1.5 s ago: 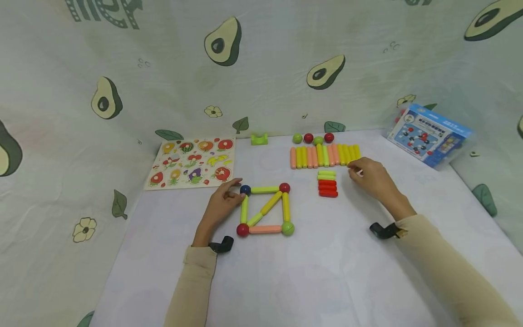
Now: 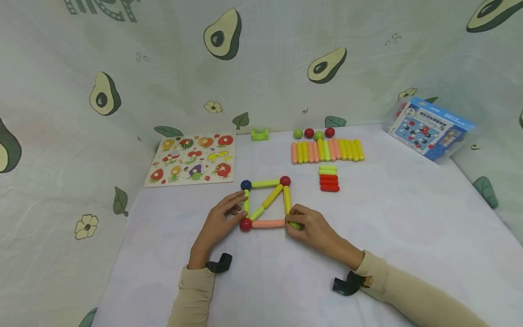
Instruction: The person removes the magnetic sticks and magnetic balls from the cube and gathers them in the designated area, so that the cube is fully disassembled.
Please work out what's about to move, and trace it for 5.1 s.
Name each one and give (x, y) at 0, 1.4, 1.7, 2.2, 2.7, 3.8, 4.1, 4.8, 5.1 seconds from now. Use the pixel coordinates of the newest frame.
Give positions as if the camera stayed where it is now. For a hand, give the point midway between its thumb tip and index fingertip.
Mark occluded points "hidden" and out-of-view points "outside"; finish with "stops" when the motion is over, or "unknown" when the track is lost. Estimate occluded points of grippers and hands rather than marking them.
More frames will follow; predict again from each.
green magnetic ball: (296, 223) (346, 131) (346, 127) (342, 129) hidden (340, 135) stops
long pink magnetic stick: (269, 223) (269, 223) (269, 223) (269, 223) (269, 223) (271, 225) (282, 212) (350, 157) (371, 146)
right hand: (288, 228) (350, 132) (349, 127) (346, 129) (331, 134) (278, 232) (292, 219) (360, 161) (380, 148)

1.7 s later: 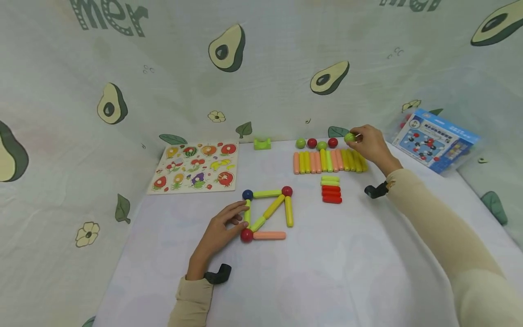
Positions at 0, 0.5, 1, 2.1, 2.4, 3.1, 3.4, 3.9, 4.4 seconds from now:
long pink magnetic stick: (270, 235) (270, 235) (270, 235) (271, 237) (282, 224) (352, 169) (374, 158) (375, 158) (369, 160)
right hand: (352, 138) (349, 140) (334, 145) (279, 244) (292, 231) (362, 173) (383, 160) (384, 160) (377, 166)

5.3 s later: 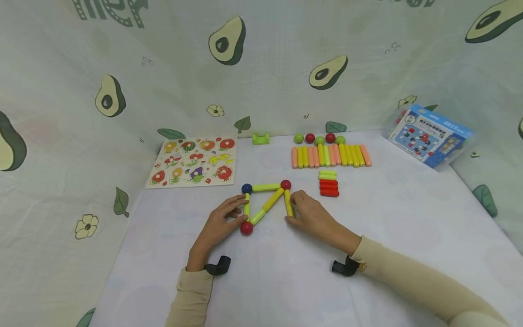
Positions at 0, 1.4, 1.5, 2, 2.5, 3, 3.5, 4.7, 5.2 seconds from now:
long yellow magnetic stick: (289, 204) (326, 182) (335, 174) (368, 152) (378, 149) (372, 155) stops
red magnetic ball: (285, 184) (285, 184) (285, 184) (285, 184) (285, 184) (285, 184) (285, 184) (289, 183) (320, 158)
right hand: (291, 212) (335, 187) (344, 180) (377, 156) (387, 152) (381, 161) (309, 184) (283, 184) (318, 159)

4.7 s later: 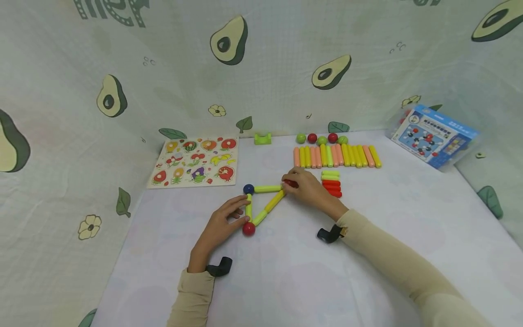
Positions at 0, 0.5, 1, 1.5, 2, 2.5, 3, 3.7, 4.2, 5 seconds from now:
red magnetic ball: (291, 183) (323, 159) (357, 134) (354, 134) (353, 141) stops
long yellow magnetic stick: (275, 201) (275, 201) (275, 201) (275, 201) (275, 201) (275, 201) (278, 206) (309, 183) (375, 156) (384, 154)
right hand: (285, 185) (320, 160) (359, 134) (357, 136) (354, 129) (293, 191) (285, 204) (320, 189) (382, 160) (394, 158)

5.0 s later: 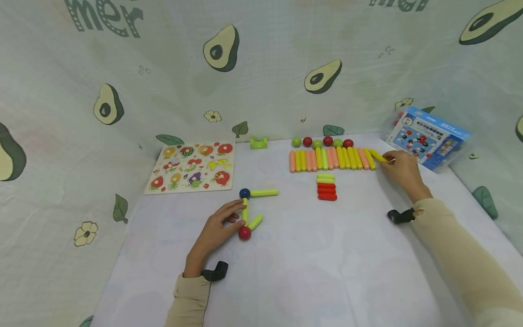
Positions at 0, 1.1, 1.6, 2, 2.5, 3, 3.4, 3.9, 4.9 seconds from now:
short lime magnetic stick: (256, 223) (256, 223) (256, 223) (257, 223) (273, 221) (313, 208) (324, 202) stops
right hand: (389, 160) (284, 208) (264, 221) (259, 226) (276, 227) (318, 213) (330, 205) (297, 220) (243, 238)

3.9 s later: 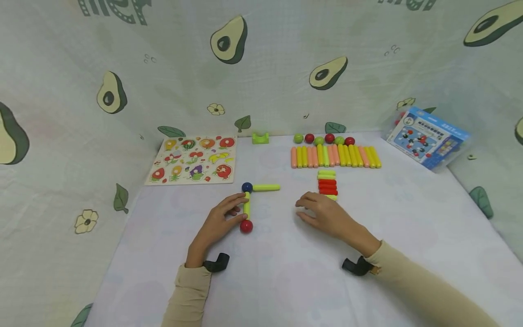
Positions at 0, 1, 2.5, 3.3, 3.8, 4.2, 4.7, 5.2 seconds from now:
red magnetic ball: (246, 226) (248, 231) (289, 134) (287, 139) stops
long lime magnetic stick: (266, 187) (266, 187) (266, 187) (266, 187) (265, 186) (268, 191) (316, 177) (377, 157)
right hand: (298, 214) (245, 231) (291, 134) (276, 153) (269, 187) (274, 193) (322, 181) (384, 159)

